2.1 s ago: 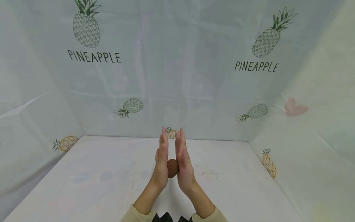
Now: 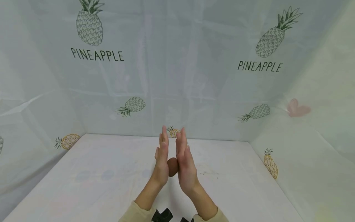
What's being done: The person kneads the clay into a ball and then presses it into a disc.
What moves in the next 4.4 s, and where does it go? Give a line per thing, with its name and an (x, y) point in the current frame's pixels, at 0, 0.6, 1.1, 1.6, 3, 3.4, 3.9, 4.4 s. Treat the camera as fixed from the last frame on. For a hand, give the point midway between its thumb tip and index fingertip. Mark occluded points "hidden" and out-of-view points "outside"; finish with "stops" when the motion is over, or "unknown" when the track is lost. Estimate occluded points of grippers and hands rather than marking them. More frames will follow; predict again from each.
brown clay ball: (173, 167) (182, 167) (172, 166) (183, 167) (175, 167) (180, 166) (183, 167) (176, 167)
left hand: (164, 136) (174, 140) (163, 135) (174, 141) (166, 136) (171, 139) (174, 141) (166, 137)
right hand: (187, 137) (195, 134) (186, 138) (197, 133) (186, 137) (196, 134) (194, 134) (190, 137)

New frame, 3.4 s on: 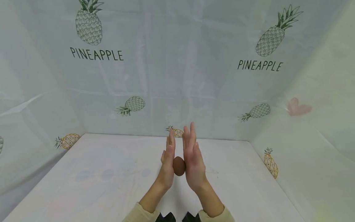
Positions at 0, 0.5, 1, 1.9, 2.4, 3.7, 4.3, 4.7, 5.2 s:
brown clay ball: (179, 166) (182, 167) (175, 167) (174, 167) (183, 166) (182, 167) (173, 167) (182, 167) (171, 167)
left hand: (171, 139) (173, 140) (166, 137) (164, 135) (174, 141) (173, 140) (161, 134) (173, 140) (159, 134)
right hand: (195, 133) (194, 134) (189, 136) (185, 138) (198, 133) (196, 134) (184, 140) (195, 134) (181, 139)

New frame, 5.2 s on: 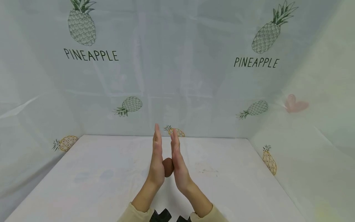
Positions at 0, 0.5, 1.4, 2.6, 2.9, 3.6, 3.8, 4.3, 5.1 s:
brown clay ball: (169, 167) (176, 167) (172, 167) (175, 167) (180, 168) (173, 167) (178, 167) (176, 168) (181, 167)
left hand: (156, 134) (167, 138) (161, 136) (166, 139) (170, 141) (163, 138) (168, 141) (167, 140) (172, 141)
right hand: (178, 139) (188, 135) (185, 136) (188, 135) (191, 133) (187, 135) (193, 133) (187, 135) (193, 133)

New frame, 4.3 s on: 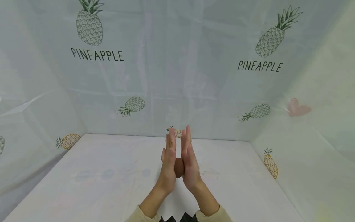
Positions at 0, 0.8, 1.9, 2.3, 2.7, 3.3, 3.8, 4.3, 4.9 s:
brown clay ball: (179, 168) (184, 168) (182, 168) (177, 168) (181, 168) (174, 167) (186, 167) (170, 166) (188, 167)
left hand: (170, 140) (175, 142) (175, 141) (169, 140) (172, 141) (164, 136) (178, 143) (158, 134) (181, 145)
right hand: (191, 136) (197, 134) (195, 135) (189, 137) (197, 134) (188, 137) (205, 132) (183, 139) (205, 131)

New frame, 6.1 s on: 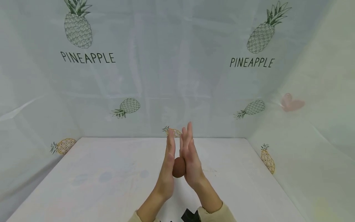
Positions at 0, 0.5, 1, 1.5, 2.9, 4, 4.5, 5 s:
brown clay ball: (179, 167) (164, 169) (179, 168) (173, 168) (168, 166) (171, 163) (184, 162) hidden
left hand: (170, 142) (150, 133) (171, 141) (165, 140) (154, 138) (155, 137) (158, 145) (157, 159)
right hand: (191, 132) (175, 140) (194, 132) (182, 135) (181, 135) (180, 134) (183, 136) (180, 152)

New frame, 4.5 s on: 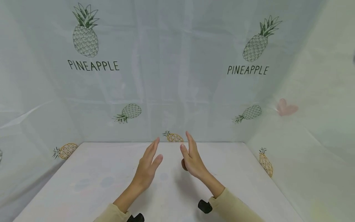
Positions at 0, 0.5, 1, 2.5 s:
left hand: (160, 148) (158, 163) (156, 171) (157, 165)
right hand: (184, 139) (181, 156) (179, 165) (177, 167)

